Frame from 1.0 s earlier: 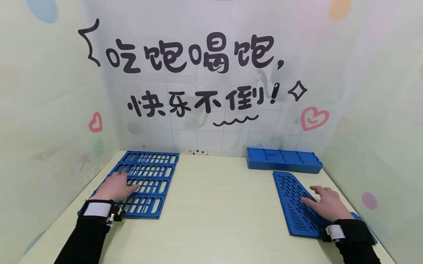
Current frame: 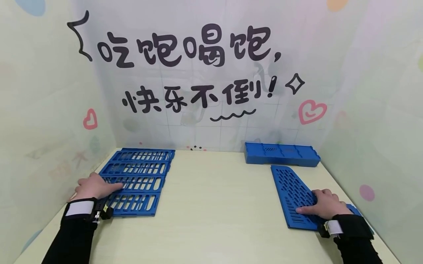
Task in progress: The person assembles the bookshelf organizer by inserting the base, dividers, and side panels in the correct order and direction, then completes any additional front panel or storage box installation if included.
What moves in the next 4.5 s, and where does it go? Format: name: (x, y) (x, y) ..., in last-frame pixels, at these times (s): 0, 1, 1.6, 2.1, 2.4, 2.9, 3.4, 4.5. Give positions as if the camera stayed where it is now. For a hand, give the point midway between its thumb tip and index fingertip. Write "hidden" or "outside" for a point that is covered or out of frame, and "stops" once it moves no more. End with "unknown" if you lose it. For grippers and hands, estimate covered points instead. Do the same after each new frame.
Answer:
blue slotted base panel: (132, 178) (180, 180) (206, 195) (209, 196) (213, 199) stops
blue L-shaped divider: (303, 200) (302, 200) (302, 199) (304, 199) (303, 200) (306, 195) (277, 146) (260, 149)
left hand: (104, 183) (150, 175) (179, 202) (183, 194) (186, 200) (189, 205) stops
right hand: (299, 201) (299, 199) (301, 202) (303, 203) (304, 203) (305, 197) (281, 161) (264, 155)

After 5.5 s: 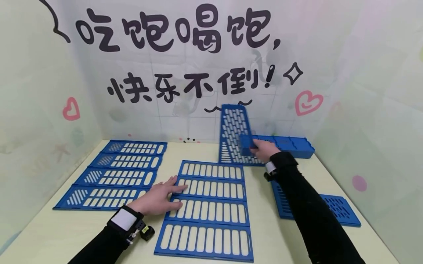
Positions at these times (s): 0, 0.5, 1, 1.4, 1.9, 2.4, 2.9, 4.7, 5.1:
blue L-shaped divider: (238, 141) (204, 142) stops
blue L-shaped divider: (288, 204) (288, 204) (288, 204) (288, 204) (288, 204) (308, 194) (303, 186) hidden (263, 155)
left hand: (179, 194) (180, 198) (179, 199) (182, 203) (182, 206) (181, 206) (177, 200) stops
right hand: (246, 148) (213, 147) (226, 155) (229, 148) unknown

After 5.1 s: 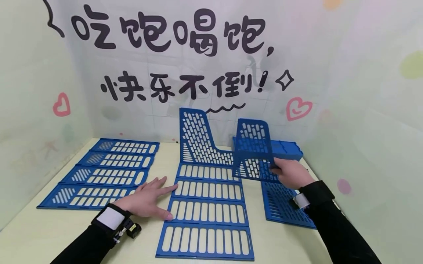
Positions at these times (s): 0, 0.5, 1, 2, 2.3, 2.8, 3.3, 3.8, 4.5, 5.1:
blue L-shaped divider: (256, 155) (263, 159) (265, 161) (235, 158) (222, 155) (198, 153) (193, 154) (197, 152) stops
blue L-shaped divider: (284, 203) (284, 203) (284, 203) (284, 203) (284, 203) (284, 203) (284, 203) (284, 203) (292, 196) (295, 190)
right hand: (264, 171) (268, 171) (271, 173) (242, 173) (230, 170) (207, 166) (204, 161) (276, 182) (284, 202) (290, 194)

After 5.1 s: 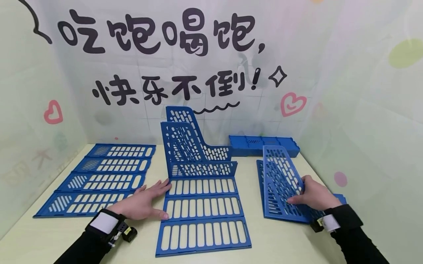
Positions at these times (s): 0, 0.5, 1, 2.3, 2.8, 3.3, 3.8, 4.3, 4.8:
blue L-shaped divider: (288, 188) (268, 170) (261, 170) (226, 178) (185, 182) (184, 176) (186, 167) stops
blue L-shaped divider: hidden (285, 195) (285, 195) (285, 195) (285, 195) (285, 195) (285, 195) (284, 196) (287, 186)
right hand: (288, 191) (271, 178) (264, 178) (234, 185) (197, 185) (199, 177) (280, 187) (286, 200) (287, 192)

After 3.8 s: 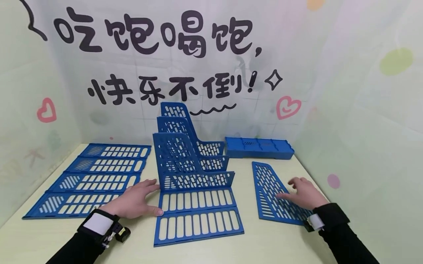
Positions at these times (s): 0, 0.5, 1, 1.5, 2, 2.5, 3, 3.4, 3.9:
blue L-shaped divider: (280, 199) (280, 197) (284, 187) (261, 178) (262, 182) (246, 186) (214, 191) (188, 192) (179, 194)
right hand: (275, 188) (281, 202) (281, 194) (261, 183) (264, 194) (249, 196) (222, 198) (199, 198) (190, 199)

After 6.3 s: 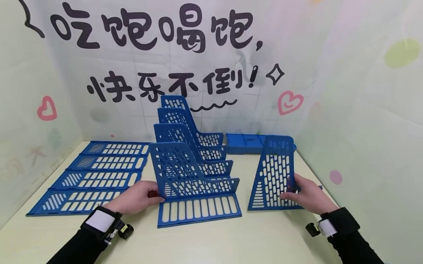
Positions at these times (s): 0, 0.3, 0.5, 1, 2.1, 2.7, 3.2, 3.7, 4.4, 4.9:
blue slotted base panel: (198, 202) (198, 202) (198, 202) (198, 202) hidden hidden (221, 215) (234, 230) (298, 197) (311, 184)
blue back panel with diagonal slots: (98, 172) (98, 172) (98, 172) (98, 172) (98, 172) (98, 172) (98, 172) (98, 172) (100, 174) (127, 182)
blue L-shaped divider: (175, 103) (175, 103) (175, 103) (175, 103) (175, 103) (175, 103) (177, 107) (186, 129) (252, 143) (253, 147)
blue L-shaped divider: (174, 117) (174, 117) (174, 117) (174, 117) (174, 117) (174, 117) (174, 121) (180, 151) (248, 163) (253, 172)
blue L-shaped divider: (174, 134) (174, 134) (174, 134) (174, 134) (174, 134) (174, 134) (171, 140) (186, 164) (247, 178) (255, 187)
blue L-shaped divider: (185, 177) (185, 177) (185, 177) (185, 177) (185, 177) (181, 179) (178, 181) (185, 206) (254, 204) (268, 210)
blue L-shaped divider: (276, 181) (268, 185) (266, 186) (268, 189) (177, 214) (175, 221) (173, 226) (187, 259) (264, 239) (286, 243)
left hand: (159, 200) (159, 201) (159, 201) (159, 198) (158, 209) unknown
right hand: (274, 189) (267, 192) (266, 192) (269, 200) (194, 215) (236, 188) (238, 196) (261, 191) (313, 170) (315, 163)

